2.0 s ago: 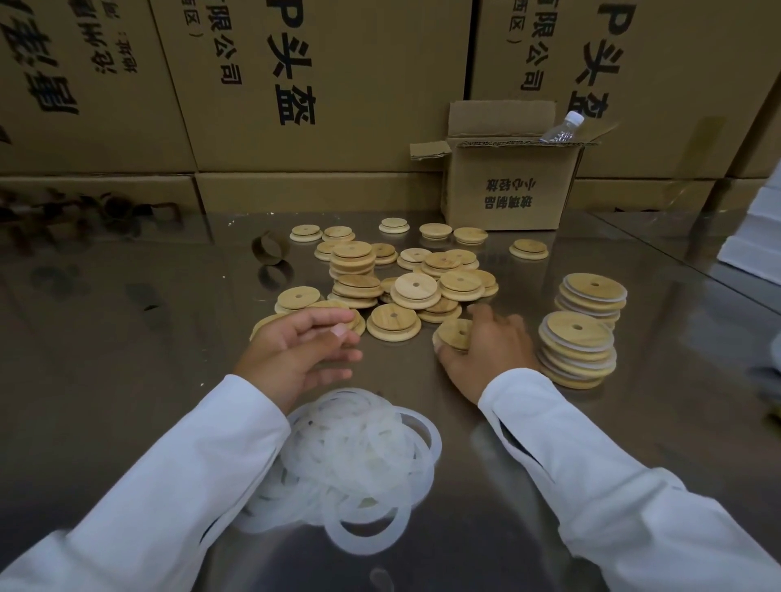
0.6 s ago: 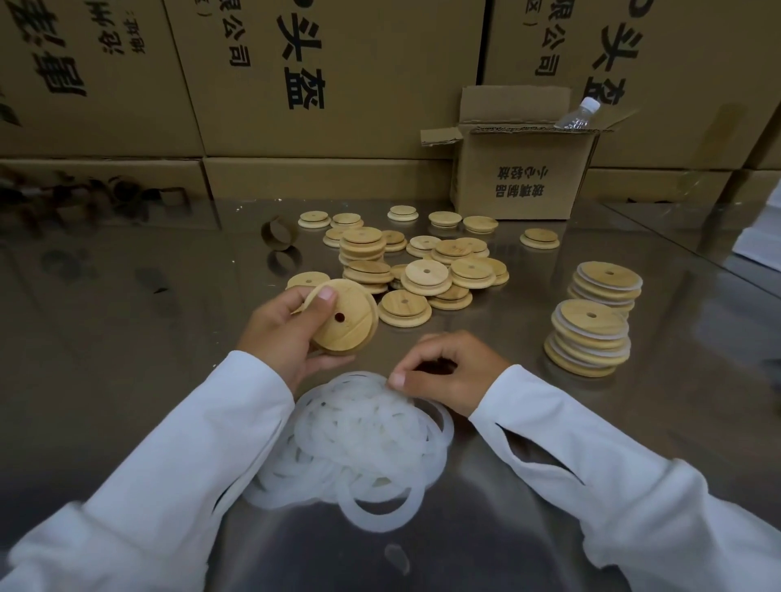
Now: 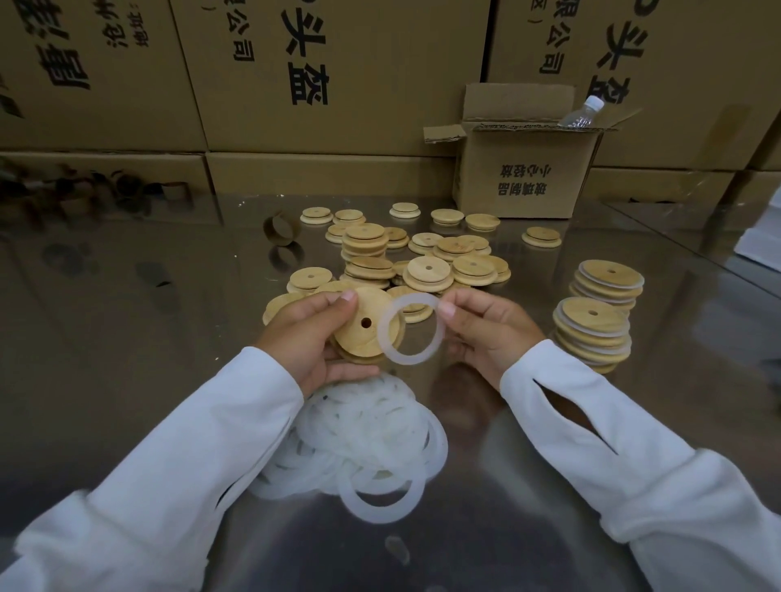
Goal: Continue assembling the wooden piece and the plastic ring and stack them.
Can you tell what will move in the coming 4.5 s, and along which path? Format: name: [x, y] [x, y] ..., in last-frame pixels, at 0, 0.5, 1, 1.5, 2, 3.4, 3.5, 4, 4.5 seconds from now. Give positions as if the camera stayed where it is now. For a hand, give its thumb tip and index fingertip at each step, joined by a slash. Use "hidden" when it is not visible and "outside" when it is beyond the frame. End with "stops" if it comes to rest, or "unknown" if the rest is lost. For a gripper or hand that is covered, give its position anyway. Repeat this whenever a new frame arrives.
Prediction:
round wooden lid with hole: [367, 323] [383, 336] [384, 330] [383, 324] [379, 318] [373, 301] [379, 305] [381, 331] [378, 313]
translucent white plastic ring: [411, 328] [389, 329] [384, 325] [380, 317] [377, 310] [372, 295] [379, 299] [379, 328] [380, 315]
left hand: [357, 293]/[371, 300] [384, 325]/[391, 311] [376, 316]/[395, 293] [371, 306]/[389, 289] [366, 301]/[383, 285] [354, 291]/[371, 275] [363, 299]/[378, 279] [378, 310]/[384, 298] [372, 305]/[374, 287]
right hand: [435, 312]/[429, 317] [408, 307]/[405, 311] [404, 307]/[406, 308] [406, 304]/[407, 305] [407, 303]/[406, 305] [399, 305]/[401, 309] [406, 304]/[407, 311] [405, 305]/[411, 315] [412, 298]/[416, 309]

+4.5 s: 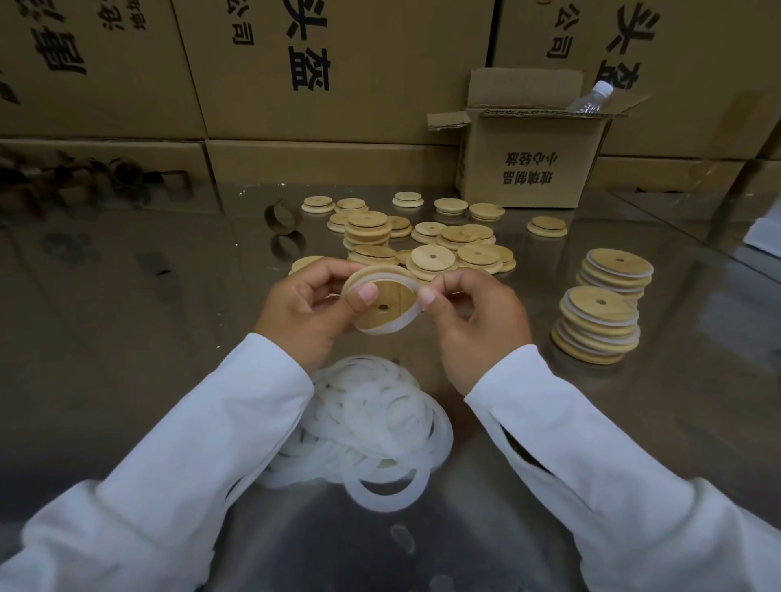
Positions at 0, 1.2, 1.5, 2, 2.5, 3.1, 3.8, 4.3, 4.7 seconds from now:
round wooden lid with hole: [382, 300] [379, 310] [379, 310] [371, 310] [359, 302] [373, 297] [369, 304] [375, 302] [401, 324]
translucent white plastic ring: [384, 303] [382, 312] [384, 309] [376, 310] [367, 302] [379, 299] [375, 304] [377, 301] [401, 322]
left hand: [377, 292]/[378, 274] [373, 291]/[381, 279] [375, 289]/[385, 276] [368, 284]/[376, 272] [361, 276]/[368, 259] [376, 278]/[380, 254] [369, 280]/[375, 262] [370, 278]/[373, 266] [392, 330]/[382, 308]
right hand: [417, 285]/[421, 296] [409, 293]/[407, 302] [415, 285]/[414, 295] [412, 293]/[409, 302] [406, 295]/[405, 304] [414, 290]/[416, 295] [409, 293]/[410, 301] [405, 291]/[412, 300] [425, 292]/[426, 300]

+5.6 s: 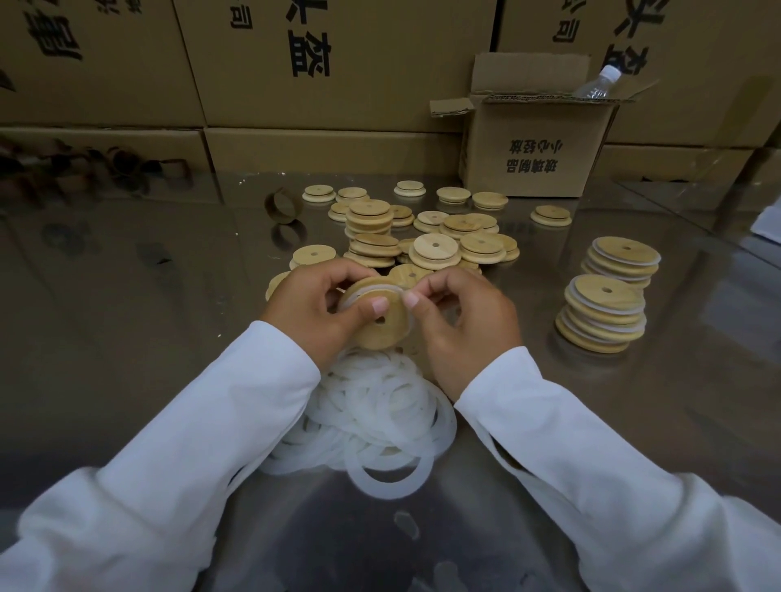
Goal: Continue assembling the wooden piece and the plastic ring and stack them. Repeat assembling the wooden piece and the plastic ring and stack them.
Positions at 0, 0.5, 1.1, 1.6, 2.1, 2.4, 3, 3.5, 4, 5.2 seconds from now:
round wooden lid with hole: [378, 315] [384, 311] [375, 306] [371, 301] [501, 296] [500, 302] [511, 300] stops
translucent white plastic ring: [379, 314] [385, 310] [377, 305] [371, 301] [501, 297] [500, 303] stops
round wooden lid with hole: hidden hidden hidden hidden [344, 274] [343, 274] [348, 274] [417, 284] [371, 297] [393, 312]
left hand: [388, 299]/[394, 282] [386, 295]/[386, 282] [377, 283]/[379, 273] [367, 280]/[372, 271] [331, 266]/[335, 251] [348, 286]/[335, 256] [365, 286]/[353, 242] [439, 310]/[395, 192] [361, 278]/[381, 282] [387, 295]/[401, 288]
right hand: [404, 291]/[408, 297] [416, 290]/[418, 297] [409, 296]/[409, 288] [402, 291]/[406, 278] [523, 276]/[553, 254] [526, 297]/[544, 285] [409, 304]/[406, 309] [441, 266]/[442, 261] [395, 343]/[407, 348] [415, 281]/[420, 280]

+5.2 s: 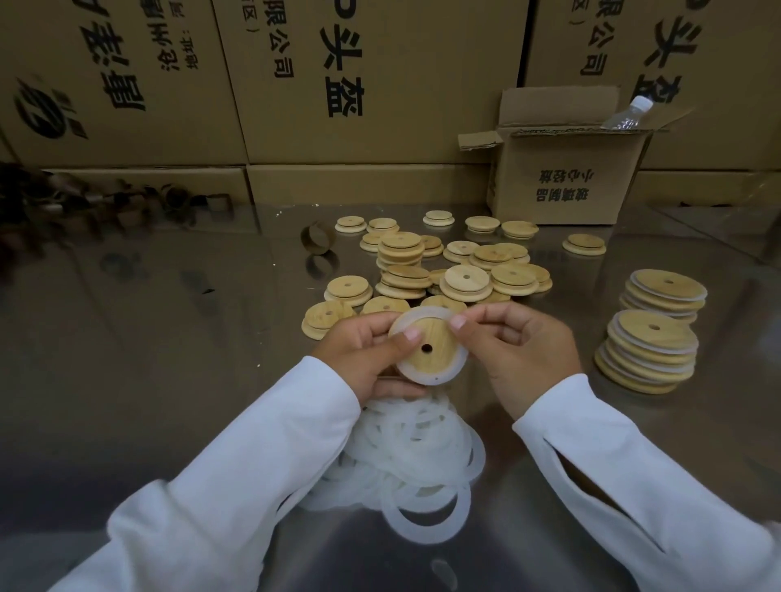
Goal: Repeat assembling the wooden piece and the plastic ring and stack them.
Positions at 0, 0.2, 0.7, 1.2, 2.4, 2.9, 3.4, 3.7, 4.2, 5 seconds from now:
round wooden lid with hole: [427, 348] [430, 348] [432, 353] [426, 337] [426, 334] [417, 329] [422, 320] [430, 337] [416, 350] [415, 339]
translucent white plastic ring: [428, 345] [431, 343] [435, 343] [428, 332] [431, 323] [418, 325] [422, 315] [429, 334] [418, 349] [415, 338]
left hand: [421, 331]/[434, 324] [413, 322]/[437, 322] [420, 326]/[437, 329] [407, 314]/[427, 312] [409, 309]/[427, 302] [395, 303]/[413, 298] [402, 305]/[411, 294] [437, 342]/[429, 305] [416, 330]/[422, 317] [409, 320]/[417, 313]
right hand: [448, 317]/[454, 317] [451, 316]/[456, 318] [465, 309]/[460, 314] [462, 310]/[463, 318] [467, 302]/[471, 312] [450, 309]/[453, 316] [449, 313]/[456, 318] [454, 311]/[459, 315] [441, 327]/[446, 332] [445, 325]/[448, 331]

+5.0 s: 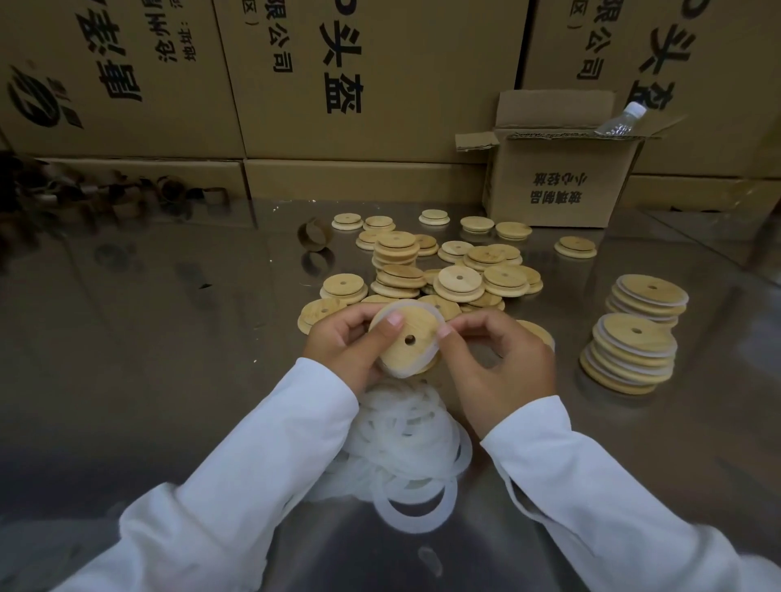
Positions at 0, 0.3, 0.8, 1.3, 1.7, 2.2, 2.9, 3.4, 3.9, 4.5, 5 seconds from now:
round wooden lid with hole: [408, 339] [419, 362] [417, 350] [413, 338] [408, 332] [403, 354] [397, 343] [397, 335] [400, 343] [400, 350] [393, 349]
translucent white plastic ring: [408, 338] [419, 359] [419, 350] [418, 339] [410, 330] [404, 352] [397, 342] [397, 335] [400, 344] [401, 351] [395, 349]
left hand: [402, 321]/[410, 314] [418, 346]/[423, 330] [417, 336]/[420, 321] [408, 326]/[414, 309] [399, 317]/[403, 306] [407, 331]/[413, 315] [396, 319]/[402, 306] [409, 324]/[408, 305] [412, 331]/[410, 313] [414, 337]/[414, 319] [402, 329]/[407, 314]
right hand: [437, 326]/[439, 332] [435, 332]/[432, 336] [442, 321]/[442, 325] [446, 319]/[450, 329] [432, 326]/[439, 330] [431, 330]/[434, 339] [429, 331]/[428, 320] [421, 334]/[413, 291] [423, 345]/[418, 322] [428, 345]/[424, 335] [425, 343]/[427, 332]

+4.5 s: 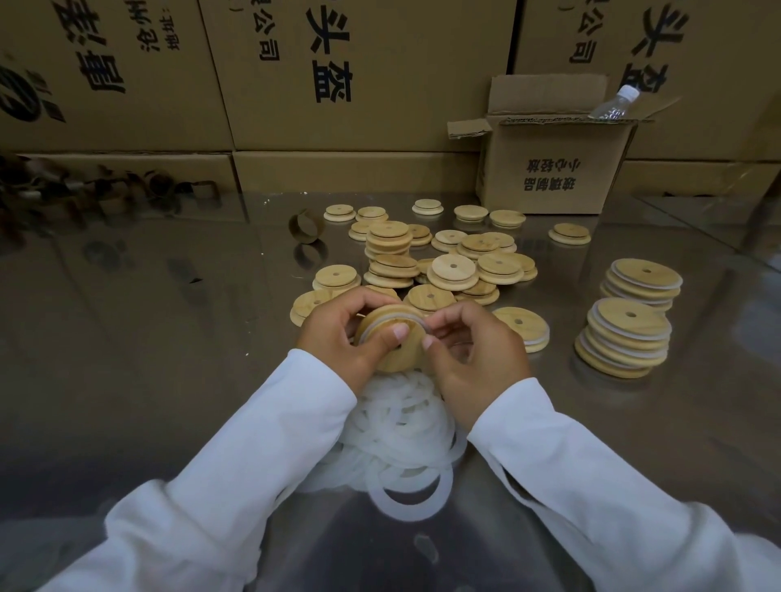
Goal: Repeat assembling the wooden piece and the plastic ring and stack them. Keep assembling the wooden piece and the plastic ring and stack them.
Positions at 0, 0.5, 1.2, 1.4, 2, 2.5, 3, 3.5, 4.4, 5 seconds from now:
round wooden lid with hole: [392, 338] [384, 338] [389, 346] [395, 346] [398, 340] [492, 304] [508, 315] stops
translucent white plastic ring: [393, 339] [387, 338] [393, 346] [399, 346] [401, 340] [492, 305] [508, 316] stops
round wooden lid with hole: [314, 308] [314, 308] [314, 308] [314, 308] [314, 308] [314, 308] [324, 309] [322, 321] [402, 321] [374, 303]
left hand: [406, 326]/[406, 307] [394, 317]/[399, 302] [392, 321]/[402, 306] [396, 323]/[404, 307] [392, 321]/[403, 305] [375, 303]/[371, 280] [343, 319]/[335, 283] [342, 327]/[328, 291] [399, 312]/[399, 314] [371, 282]/[375, 289]
right hand: [421, 334]/[417, 324] [418, 331]/[420, 320] [424, 330]/[431, 323] [422, 335]/[432, 327] [447, 293]/[451, 285] [505, 291]/[518, 280] [529, 309]/[551, 306] [466, 311]/[480, 294] [417, 313]/[421, 292] [394, 371]/[403, 369]

